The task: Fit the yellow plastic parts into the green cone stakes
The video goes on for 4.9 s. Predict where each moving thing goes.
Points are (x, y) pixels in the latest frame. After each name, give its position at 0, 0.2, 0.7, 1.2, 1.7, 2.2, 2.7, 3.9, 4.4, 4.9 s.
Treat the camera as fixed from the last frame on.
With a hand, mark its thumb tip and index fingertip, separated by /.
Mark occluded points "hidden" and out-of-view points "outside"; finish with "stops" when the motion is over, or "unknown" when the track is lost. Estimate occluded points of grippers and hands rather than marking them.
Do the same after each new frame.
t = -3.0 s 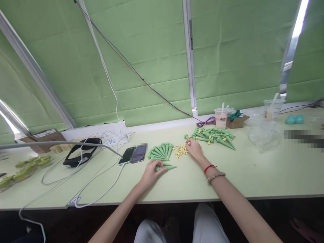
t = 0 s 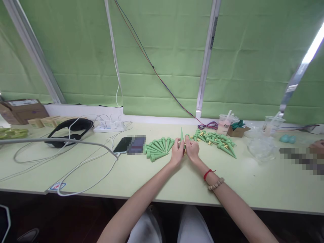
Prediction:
green cone stake: (182, 137) (182, 137) (181, 137) (182, 145) (174, 135) (174, 137) hidden (175, 137) stops
left hand: (185, 141)/(184, 143) (184, 140)/(182, 143) (183, 140)/(182, 142) (186, 140)/(185, 146) (177, 137)/(176, 142) (177, 139)/(175, 145) unknown
right hand: (187, 136)/(187, 149) (188, 137)/(188, 148) (187, 137)/(188, 148) (186, 140)/(188, 149) (180, 138)/(180, 139) (178, 142)/(180, 144) (179, 140)/(178, 143) (178, 142)/(178, 143) stops

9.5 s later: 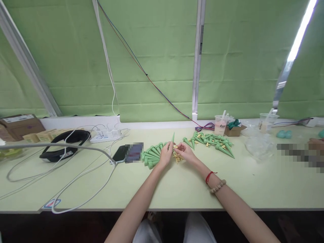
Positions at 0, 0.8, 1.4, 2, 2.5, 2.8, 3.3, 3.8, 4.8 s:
right hand: (174, 149)/(177, 149) (177, 147)/(175, 148) (176, 144)/(176, 147) (174, 150)/(179, 151) (180, 152)/(181, 151) (180, 145)/(180, 147) (176, 148)/(178, 149) (177, 143)/(177, 148) (177, 146)/(177, 147)

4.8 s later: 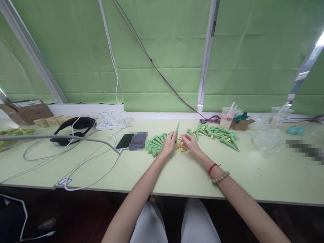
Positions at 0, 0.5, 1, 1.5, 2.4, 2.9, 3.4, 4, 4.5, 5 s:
right hand: (180, 136)/(181, 138) (179, 141)/(181, 139) (180, 136)/(179, 137) (179, 140)/(183, 138) (180, 139)/(180, 141) (179, 138)/(178, 139) (178, 139)/(180, 146) (179, 136)/(178, 138) (179, 144)/(181, 142) (177, 142)/(179, 143)

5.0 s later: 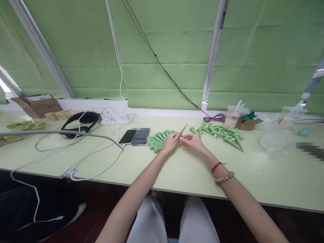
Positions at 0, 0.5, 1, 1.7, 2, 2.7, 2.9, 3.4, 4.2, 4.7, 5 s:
left hand: (181, 132)/(182, 139) (179, 129)/(181, 138) (182, 132)/(183, 136) (181, 132)/(183, 135) (179, 130)/(182, 134) (179, 129)/(180, 139) (179, 128)/(182, 135) (179, 129)/(182, 135) (180, 131)/(182, 133) (181, 132)/(183, 135) (180, 129)/(183, 131)
right hand: (179, 140)/(181, 141) (181, 137)/(182, 138) (181, 136)/(181, 136) (179, 137)/(184, 138) (178, 134)/(180, 137) (182, 136)/(179, 136) (183, 136)/(179, 134) (179, 136)/(182, 136) stops

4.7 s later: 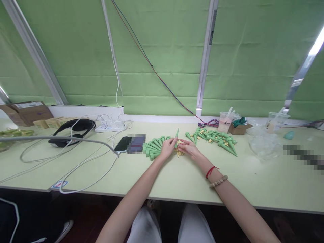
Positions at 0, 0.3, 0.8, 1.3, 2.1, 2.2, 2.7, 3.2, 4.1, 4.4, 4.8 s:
right hand: (178, 145)/(179, 141) (176, 145)/(179, 143) (179, 142)/(178, 143) (177, 142)/(174, 148) (175, 145)/(176, 149) (175, 145)/(176, 150) (175, 139)/(174, 148) (173, 146)/(175, 150) (175, 145)/(177, 145) (174, 144)/(178, 144) (177, 141)/(176, 144)

